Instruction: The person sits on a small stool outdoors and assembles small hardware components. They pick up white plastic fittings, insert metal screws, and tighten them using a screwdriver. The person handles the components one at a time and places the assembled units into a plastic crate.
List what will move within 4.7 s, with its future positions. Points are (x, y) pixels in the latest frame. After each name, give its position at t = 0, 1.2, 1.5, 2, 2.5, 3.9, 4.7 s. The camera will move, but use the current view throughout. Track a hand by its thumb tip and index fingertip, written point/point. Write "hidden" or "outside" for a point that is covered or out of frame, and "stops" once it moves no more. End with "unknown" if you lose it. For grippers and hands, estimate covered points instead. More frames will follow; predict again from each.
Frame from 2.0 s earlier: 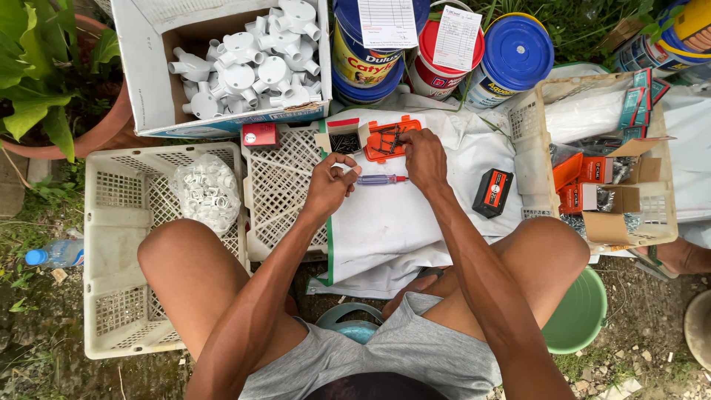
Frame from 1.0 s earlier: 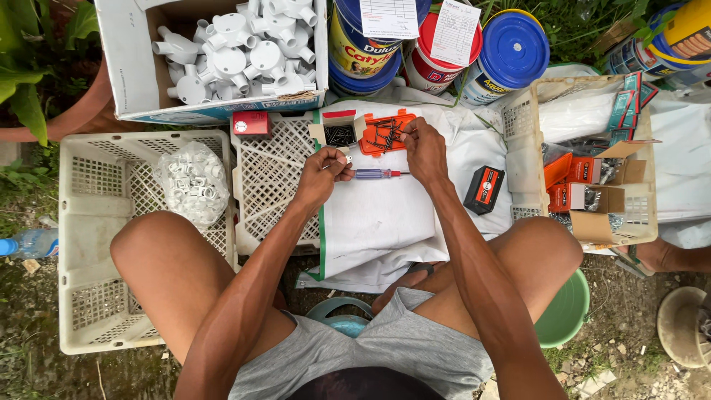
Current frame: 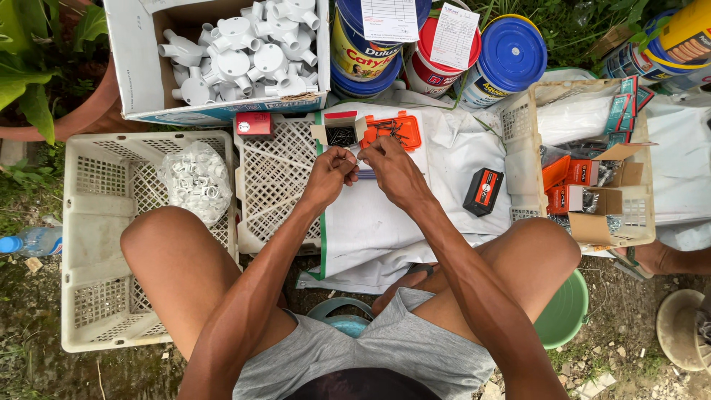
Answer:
purple-handled screwdriver: (369, 174) (386, 178) (397, 162) (386, 167) (385, 162) (390, 162) (374, 184)
white plastic clip: (355, 162) (350, 159) (350, 157) (352, 158) (354, 160) (358, 163) (258, 186)
black metal screw: (358, 159) (353, 151) (353, 150) hidden hidden (360, 157) (264, 175)
left hand: (354, 159)/(355, 160) (352, 153)/(353, 146) (351, 153)/(352, 147) (356, 159)/(358, 152) (357, 159)/(361, 152) (360, 162)/(365, 157) (268, 187)/(267, 180)
right hand: (367, 160)/(365, 165) (397, 184)/(398, 181) (405, 170)/(405, 171) (396, 172)/(397, 178) (398, 171)/(397, 177) (403, 169)/(400, 177) (382, 184)/(387, 176)

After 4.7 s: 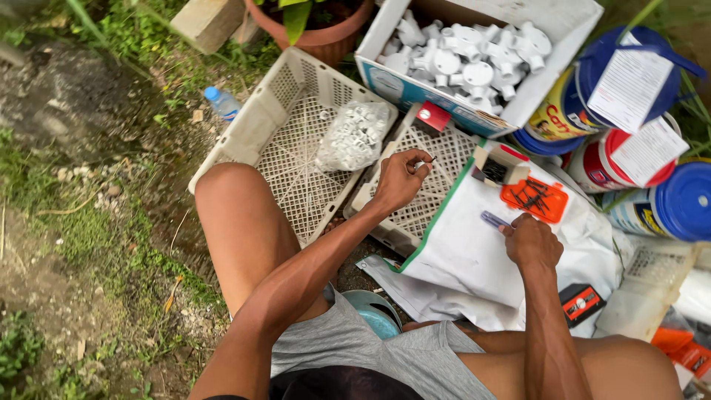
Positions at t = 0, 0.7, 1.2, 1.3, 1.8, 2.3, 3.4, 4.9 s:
purple-handled screwdriver: (503, 227) (509, 233) (509, 233) (509, 233) (513, 233) (516, 234) (546, 218) (506, 224)
white plastic clip: (420, 166) (303, 130) hidden hidden hidden hidden hidden hidden
white plastic clip with nail: (324, 114) (324, 114) (320, 115) (324, 118) (402, 125) (479, 194) (488, 206) (323, 114)
left hand: (427, 171)/(430, 165) (306, 128)/(306, 132) (315, 117)/(315, 107) (320, 119)/(320, 106) (403, 121)/(405, 113) (495, 193)/(498, 188) (503, 208)/(506, 205) (324, 111)/(318, 108)
right hand: (508, 231)/(515, 228) (423, 227)/(435, 234) (429, 223)/(441, 231) (429, 224)/(440, 231) (479, 208)/(479, 211) (527, 249)/(528, 239) (549, 235)/(543, 236) (514, 237)/(518, 230)

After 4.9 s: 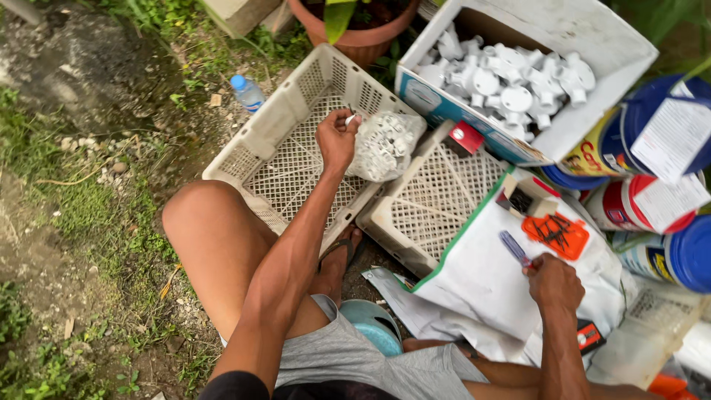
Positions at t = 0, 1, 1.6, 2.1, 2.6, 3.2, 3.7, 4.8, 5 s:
white plastic clip: hidden hidden hidden (454, 164) (534, 237) (532, 234) (518, 232) (545, 244) (544, 244)
left hand: (357, 118)/(351, 114) (379, 128)/(377, 125) (388, 157)/(392, 157) (452, 165)/(454, 164) (542, 229)/(538, 236) (533, 238)/(540, 231) (519, 237)/(524, 229) (538, 247)/(550, 241) (537, 249)/(550, 243)
right hand: (530, 272)/(533, 266) (458, 253)/(459, 248) (461, 259)/(463, 257) (483, 232)/(485, 227) (533, 244)/(543, 237) (558, 250)/(560, 241) (554, 249)/(552, 243) (564, 247)/(565, 244) (564, 247)/(564, 243)

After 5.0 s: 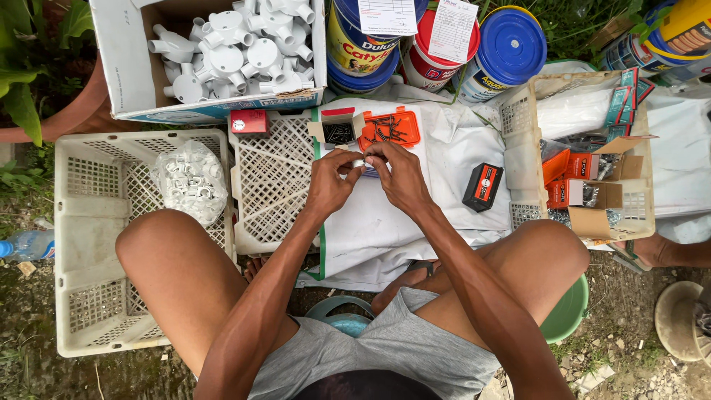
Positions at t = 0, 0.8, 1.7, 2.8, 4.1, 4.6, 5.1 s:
purple-handled screwdriver: (371, 172) (371, 172) (383, 175) (379, 166) (384, 157) (380, 166) (389, 163)
right hand: (368, 156)/(366, 152) (366, 156)/(364, 151) (393, 185)/(390, 166) (391, 171)/(391, 179) (395, 169)/(393, 174) (393, 176)/(390, 180) (403, 170)/(401, 175)

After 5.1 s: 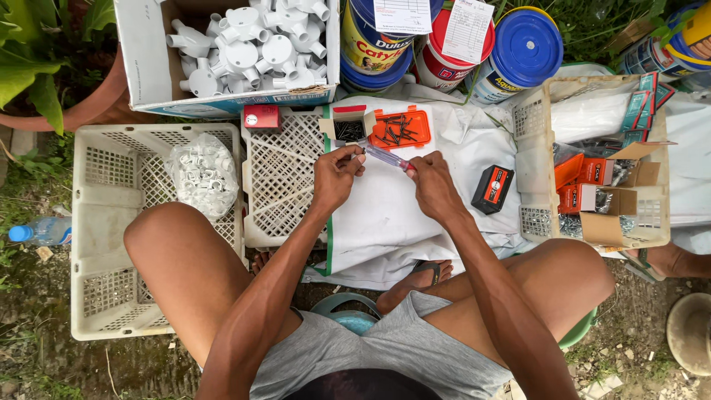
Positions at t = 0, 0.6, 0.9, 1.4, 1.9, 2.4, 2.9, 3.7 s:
purple-handled screwdriver: (399, 162) (384, 166) (401, 168) stops
white plastic clip: (359, 159) (305, 158) (218, 166) (134, 194) (139, 189) hidden hidden hidden
black metal screw: hidden (309, 148) (214, 155) hidden hidden hidden hidden hidden
left hand: (363, 156)/(364, 150) (308, 159)/(307, 151) (220, 161)/(221, 160) (137, 187)/(137, 188) (137, 186)/(136, 180) (164, 166)/(167, 171) (223, 189)/(225, 179) (266, 126)/(260, 110)
right hand: (412, 169)/(411, 174) (383, 181)/(384, 170) (335, 212)/(339, 201) (332, 206)/(345, 200) (326, 200)/(344, 201) (331, 204)/(341, 202) (344, 209)/(349, 202) (356, 201)/(359, 192)

